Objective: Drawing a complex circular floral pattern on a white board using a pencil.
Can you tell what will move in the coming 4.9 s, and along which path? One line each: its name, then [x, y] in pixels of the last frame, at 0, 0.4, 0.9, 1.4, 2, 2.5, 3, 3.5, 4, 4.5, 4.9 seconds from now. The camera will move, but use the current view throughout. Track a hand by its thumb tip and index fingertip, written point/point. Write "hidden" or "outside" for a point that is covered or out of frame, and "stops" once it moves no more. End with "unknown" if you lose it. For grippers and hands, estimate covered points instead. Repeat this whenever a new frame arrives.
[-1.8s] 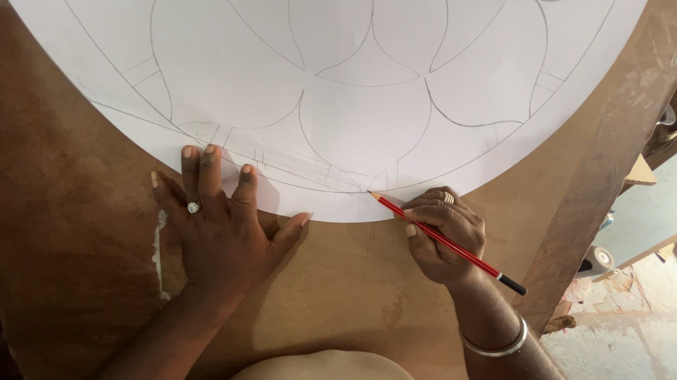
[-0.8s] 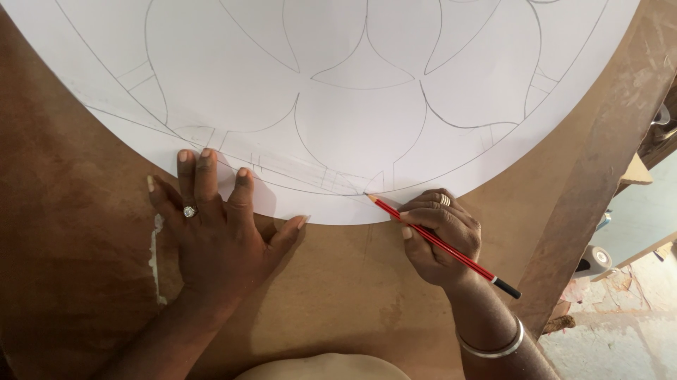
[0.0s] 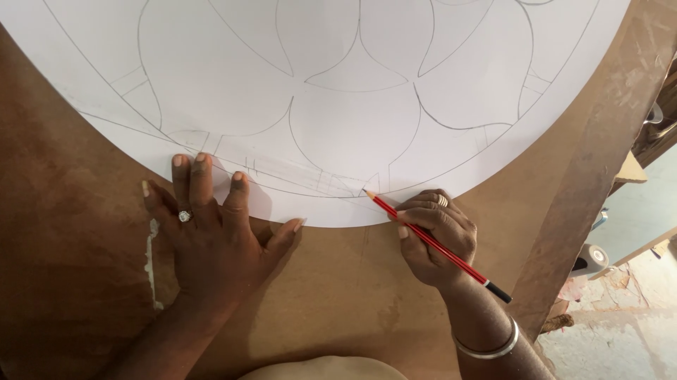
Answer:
red pencil with black end: [437, 245] [438, 242] [437, 241] [436, 242] [444, 236] [444, 235] [439, 237] [445, 233] [449, 193] [381, 220] [384, 215]
left hand: [296, 225]/[237, 178] [296, 224]/[237, 177] [296, 224]/[235, 176] [295, 224]/[234, 178] [294, 225]/[232, 180] [293, 226]/[230, 179] [293, 225]/[232, 177] [290, 227]/[229, 179] [276, 234]/[211, 186] [226, 196]/[168, 137] [270, 222]/[219, 162]
right hand: [405, 218]/[404, 215] [403, 216]/[403, 214] [405, 214]/[405, 209] [408, 211]/[407, 208] [414, 208]/[413, 203] [418, 205]/[417, 200] [414, 205]/[413, 199] [421, 202]/[420, 195] [417, 182]/[427, 170] [356, 223]/[365, 193] [358, 221]/[367, 189]

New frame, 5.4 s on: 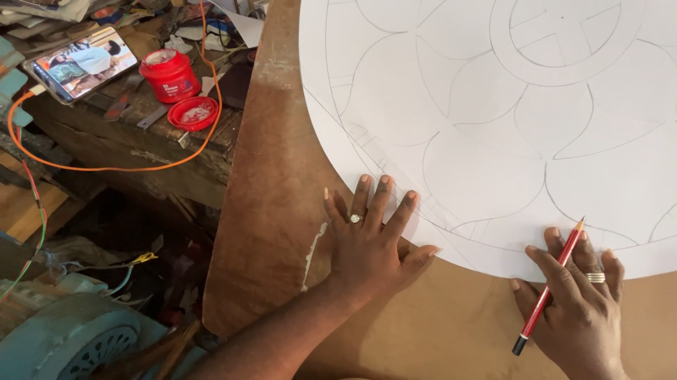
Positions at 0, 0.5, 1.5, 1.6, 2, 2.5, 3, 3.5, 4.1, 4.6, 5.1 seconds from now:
red pencil with black end: [550, 285] [551, 285] [609, 303] [609, 310] [602, 308] [568, 310] [558, 308] [559, 309] [563, 309] [576, 303] [612, 229]
right hand: [516, 281]/[534, 252] [519, 280]/[534, 251] [571, 256]/[574, 254] [565, 258]/[570, 258] [566, 261]/[569, 257] [537, 263]/[538, 261] [528, 262]/[531, 259] [530, 266]/[533, 260] [537, 266]/[537, 258] [549, 256]/[549, 252] [578, 224]/[596, 206]

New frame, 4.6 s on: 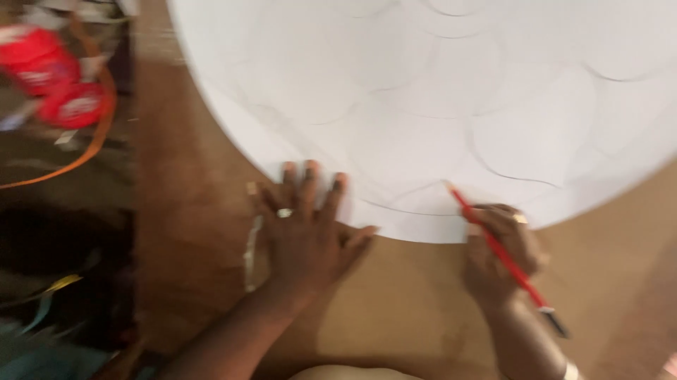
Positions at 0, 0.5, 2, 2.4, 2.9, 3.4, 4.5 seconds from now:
red pencil with black end: [505, 259] [527, 181] [472, 226] [470, 207] [431, 199] [427, 198] [417, 198]
round white board with floral drawing: [423, 106] [423, 106] [451, 147] [447, 147] [438, 153] [444, 155] [444, 146]
left hand: [370, 233]/[335, 178] [364, 235]/[328, 180] [301, 149]/[281, 96] [276, 137]/[257, 86] [247, 135]/[234, 88] [230, 123]/[235, 78] outside
right hand: [476, 218]/[476, 214] [498, 180]/[511, 161] [441, 243]/[442, 207] [439, 232]/[439, 182] [399, 213]/[418, 175] [398, 211]/[417, 174] [390, 206]/[406, 170]

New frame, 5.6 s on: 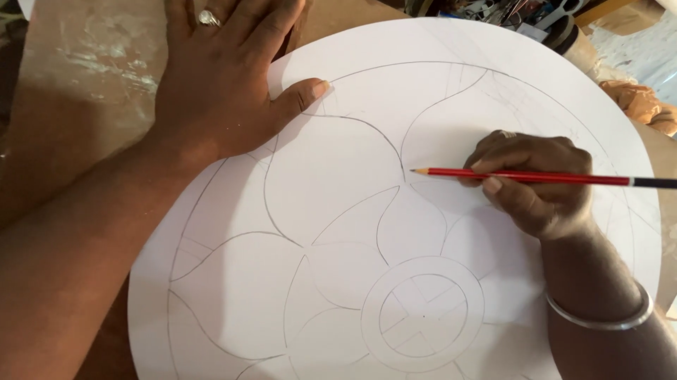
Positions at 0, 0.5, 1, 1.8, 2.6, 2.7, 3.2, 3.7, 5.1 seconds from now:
red pencil with black end: [545, 177] [524, 179] [522, 176] [522, 175] [524, 172] [523, 171] [519, 172] [516, 169] [519, 157]
left hand: [322, 93]/outside [311, 89]/[285, 1] [311, 88]/[282, 10] [309, 92]/[277, 22] [307, 94]/[274, 27] [307, 95]/[275, 27] [306, 95]/[274, 21] [302, 95]/[269, 8] [301, 94]/[273, 0]
right hand: [491, 178]/[485, 165] [472, 178]/[470, 168] [469, 173]/[467, 163] [466, 165]/[463, 157] [469, 163]/[465, 155] [469, 159]/[465, 153] [468, 159]/[463, 152] [463, 156]/[459, 149] [471, 142]/[467, 137]

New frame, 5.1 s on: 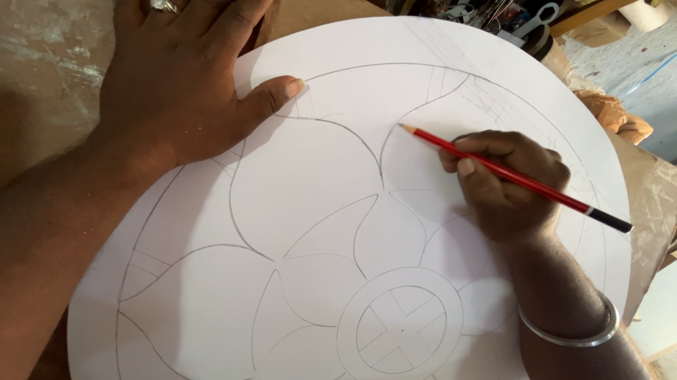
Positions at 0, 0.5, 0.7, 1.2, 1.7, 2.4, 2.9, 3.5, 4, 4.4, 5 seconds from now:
red pencil with black end: [515, 176] [510, 181] [518, 176] [513, 177] [517, 176] [514, 177] [514, 178] [511, 183] [507, 196] [490, 244] [455, 363]
round white board with floral drawing: [378, 231] [378, 231] [378, 231] [378, 231] [378, 231] [378, 231] [378, 231] [378, 231] [378, 231] [378, 231] [402, 316]
left hand: [288, 90]/outside [289, 92]/outside [286, 92]/outside [286, 91]/outside [285, 94]/outside [283, 95]/outside [284, 95]/outside [288, 95]/outside [289, 93]/outside [290, 85]/outside [250, 87]/[200, 48]
right hand: [467, 157]/[462, 151] [467, 155]/[463, 147] [469, 149]/[468, 147] [475, 148]/[468, 144] [474, 147]/[471, 143] [464, 153]/[461, 149] [464, 155]/[461, 149] [458, 165]/[455, 157] [458, 176]/[453, 169] [465, 235]/[456, 212] [427, 348]/[453, 327]

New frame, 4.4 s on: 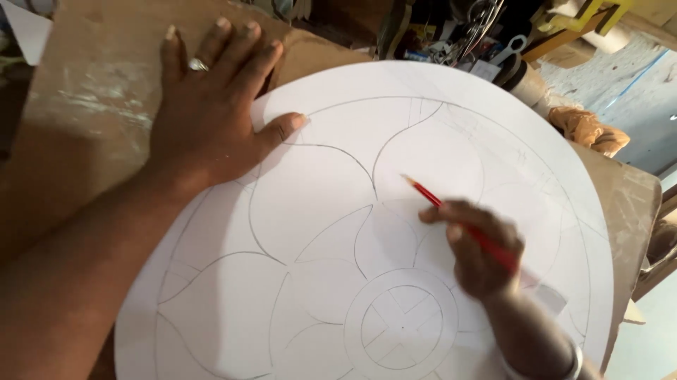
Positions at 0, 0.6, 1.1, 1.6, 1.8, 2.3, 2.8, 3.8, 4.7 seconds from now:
red pencil with black end: [473, 233] [461, 347] [476, 309] [415, 235] [382, 240] [392, 240] [423, 244] outside outside
round white board with floral drawing: [376, 248] [396, 278] [405, 294] [437, 263] [429, 265] [435, 280] [420, 303] [408, 315] [408, 315]
left hand: [299, 122]/[267, 41] [269, 126]/[232, 102] [165, 241]/[137, 255] outside outside outside/[259, 377] outside/[280, 374] outside/[286, 371] outside/[285, 368]
right hand: [451, 228]/[443, 211] [436, 336]/[456, 315] [455, 304]/[466, 274] [390, 236]/[415, 198] [350, 251]/[373, 213] [370, 251]/[378, 216] [397, 253]/[395, 234] outside outside

